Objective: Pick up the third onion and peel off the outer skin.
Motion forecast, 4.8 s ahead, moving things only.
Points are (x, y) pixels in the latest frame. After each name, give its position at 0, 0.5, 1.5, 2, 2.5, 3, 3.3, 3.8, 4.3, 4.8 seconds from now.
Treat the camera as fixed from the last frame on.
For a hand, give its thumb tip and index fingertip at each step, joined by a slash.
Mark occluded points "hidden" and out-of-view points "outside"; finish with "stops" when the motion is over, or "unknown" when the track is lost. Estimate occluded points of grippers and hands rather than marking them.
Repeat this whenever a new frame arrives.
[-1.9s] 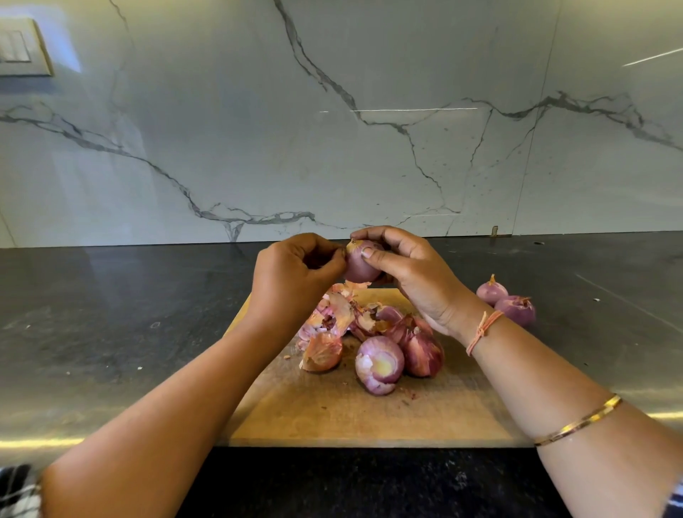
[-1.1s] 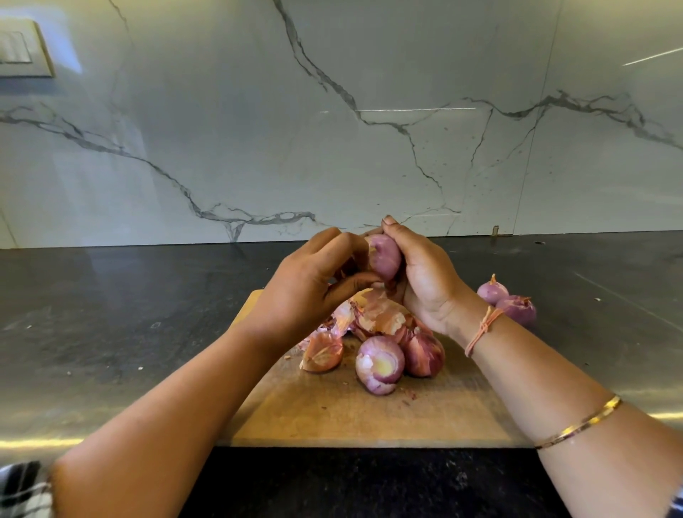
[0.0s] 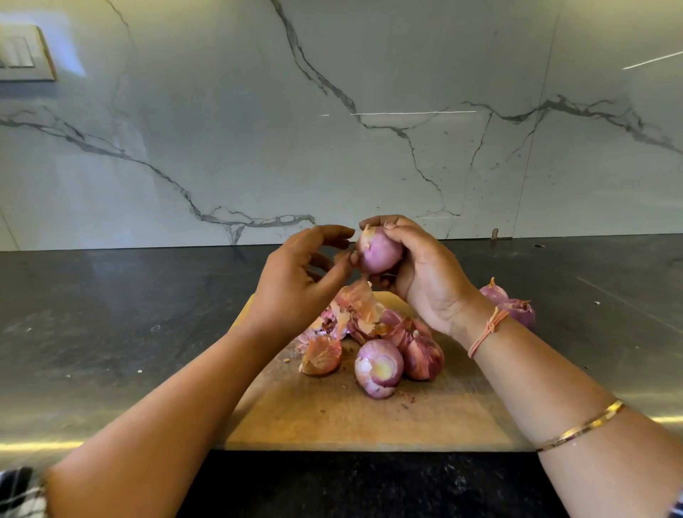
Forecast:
small red onion: (380, 250) (367, 265) (358, 270) (365, 260) (366, 265) (380, 250) (378, 260) (376, 275) (378, 269) (378, 262)
left hand: (356, 252)/(355, 230) (348, 260)/(356, 249) (344, 258)/(349, 261) (334, 247)/(349, 247) (347, 259)/(355, 252) (358, 253)/(363, 234) (377, 279)/(372, 235) (376, 301)/(369, 247) (378, 291)/(373, 243) (369, 256)/(362, 240)
right hand: (381, 229)/(364, 227) (345, 287)/(342, 227) (338, 285)/(333, 245) (343, 273)/(341, 232) (344, 279)/(341, 234) (362, 259)/(363, 232) (378, 242)/(364, 239) (367, 252)/(349, 259) (368, 247)/(351, 250) (377, 245)/(354, 242)

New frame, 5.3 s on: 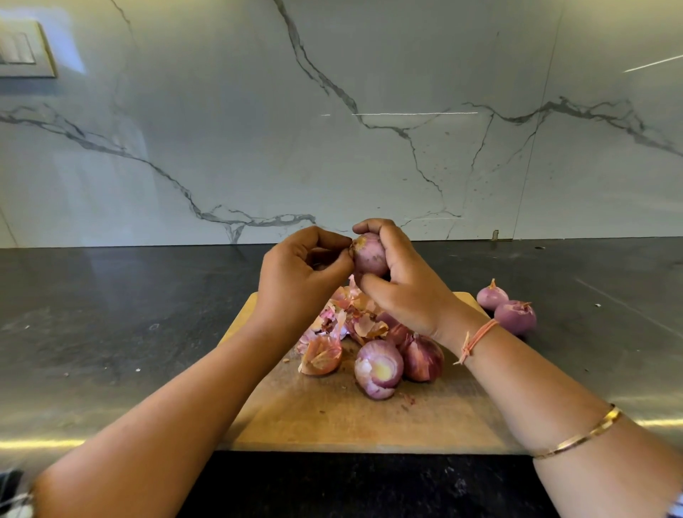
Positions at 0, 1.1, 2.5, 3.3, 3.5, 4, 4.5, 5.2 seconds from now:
left hand: (349, 252)/(356, 243) (354, 250)/(347, 221) (355, 254)/(337, 225) (331, 238)/(312, 218) (329, 240)/(313, 217) (375, 264)/(360, 229) (375, 278)/(360, 239) (377, 281)/(364, 242)
right hand: (353, 273)/(349, 228) (353, 273)/(350, 230) (357, 275)/(352, 226) (367, 273)/(365, 231) (375, 268)/(363, 237) (385, 264)/(365, 226) (380, 274)/(351, 236) (376, 265)/(353, 235)

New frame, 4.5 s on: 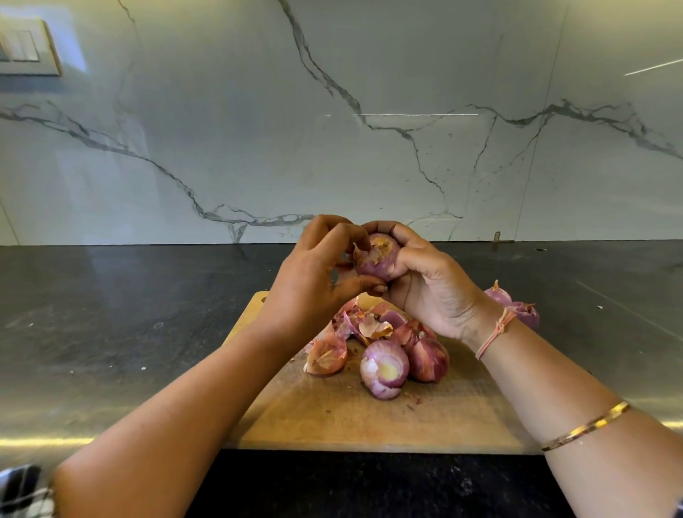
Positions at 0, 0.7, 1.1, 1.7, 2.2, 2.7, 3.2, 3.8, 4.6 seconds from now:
left hand: (381, 278)/(366, 239) (384, 282)/(370, 243) (380, 264)/(351, 235) (357, 253)/(337, 230) (347, 254)/(322, 225) (343, 253)/(323, 226) (345, 259)/(348, 245) (358, 258)/(358, 247) (331, 247)/(340, 244)
right hand: (386, 275)/(357, 236) (383, 266)/(359, 236) (371, 243)/(362, 226) (355, 269)/(356, 220) (350, 271)/(359, 229) (369, 263)/(358, 241) (381, 257)/(374, 234) (366, 267)/(354, 242) (372, 268)/(355, 240)

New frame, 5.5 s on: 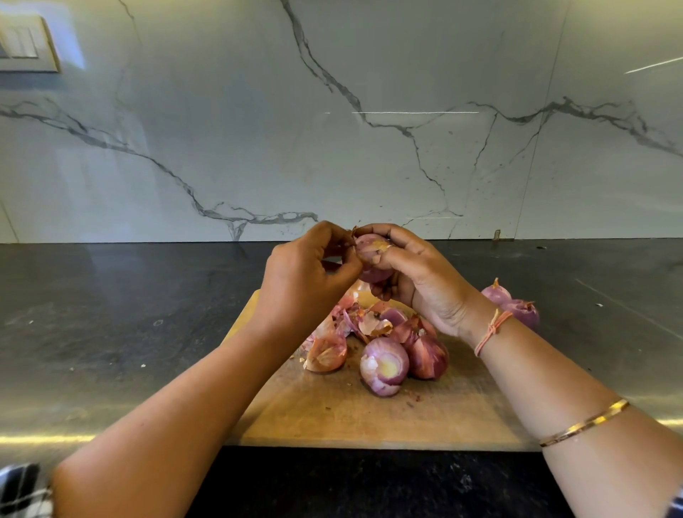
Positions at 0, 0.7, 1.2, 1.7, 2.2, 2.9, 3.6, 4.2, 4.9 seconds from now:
left hand: (353, 249)/(351, 243) (357, 255)/(359, 239) (384, 276)/(373, 238) (385, 281)/(372, 250) (382, 273)/(374, 238) (380, 277)/(374, 244) (367, 259)/(347, 249) (355, 255)/(336, 238) (338, 253)/(351, 248)
right hand: (364, 257)/(352, 236) (387, 243)/(373, 240) (380, 239)/(368, 250) (377, 241)/(371, 257) (379, 236)/(369, 253) (373, 238)/(372, 259) (385, 255)/(368, 233) (367, 256)/(362, 234) (378, 247)/(368, 236)

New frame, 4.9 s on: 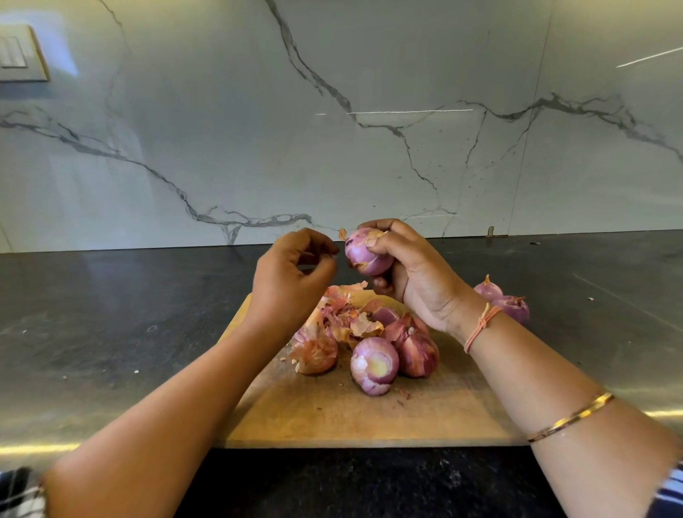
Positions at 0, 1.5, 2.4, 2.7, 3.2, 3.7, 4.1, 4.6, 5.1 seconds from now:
small red onion: (368, 252) (362, 254) (363, 257) (362, 257) (360, 256) stops
left hand: (328, 255)/(339, 249) (341, 250)/(341, 227) (351, 259)/(349, 234) (347, 256)/(346, 235) (340, 249)/(347, 227) (340, 255)/(324, 215) (323, 241)/(313, 215) (314, 244)/(325, 237) (347, 260)/(352, 240)
right hand: (366, 248)/(357, 236) (349, 273)/(342, 234) (348, 275)/(340, 241) (342, 274)/(340, 240) (345, 271)/(341, 243) (339, 280)/(333, 251) (335, 283)/(338, 239) (342, 285)/(352, 235) (343, 286)/(351, 239)

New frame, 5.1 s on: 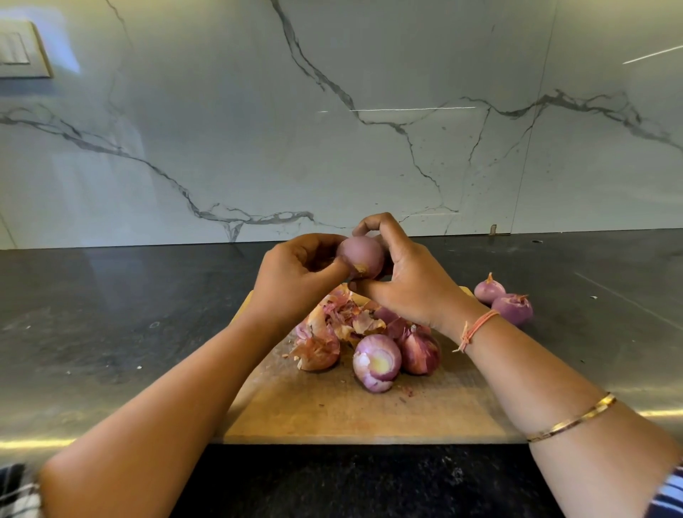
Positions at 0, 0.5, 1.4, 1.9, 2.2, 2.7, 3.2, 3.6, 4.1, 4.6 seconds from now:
small red onion: (361, 257) (357, 260) (370, 253) (375, 246) (375, 240) (372, 245) (360, 252) (373, 248) (370, 248) (366, 251)
left hand: (350, 257)/(355, 237) (346, 258)/(351, 248) (347, 258)/(350, 244) (335, 255)/(333, 243) (336, 245)/(341, 232) (355, 257)/(359, 231) (328, 251)/(342, 237) (327, 246)/(342, 237) (354, 253)/(358, 240) (339, 250)/(349, 242)
right hand: (345, 283)/(354, 235) (339, 288)/(350, 240) (348, 257)/(349, 236) (356, 250)/(359, 225) (359, 249)/(359, 217) (369, 229)/(356, 230) (356, 238)/(346, 237) (366, 232)/(347, 234) (357, 269)/(346, 227) (349, 273)/(346, 223)

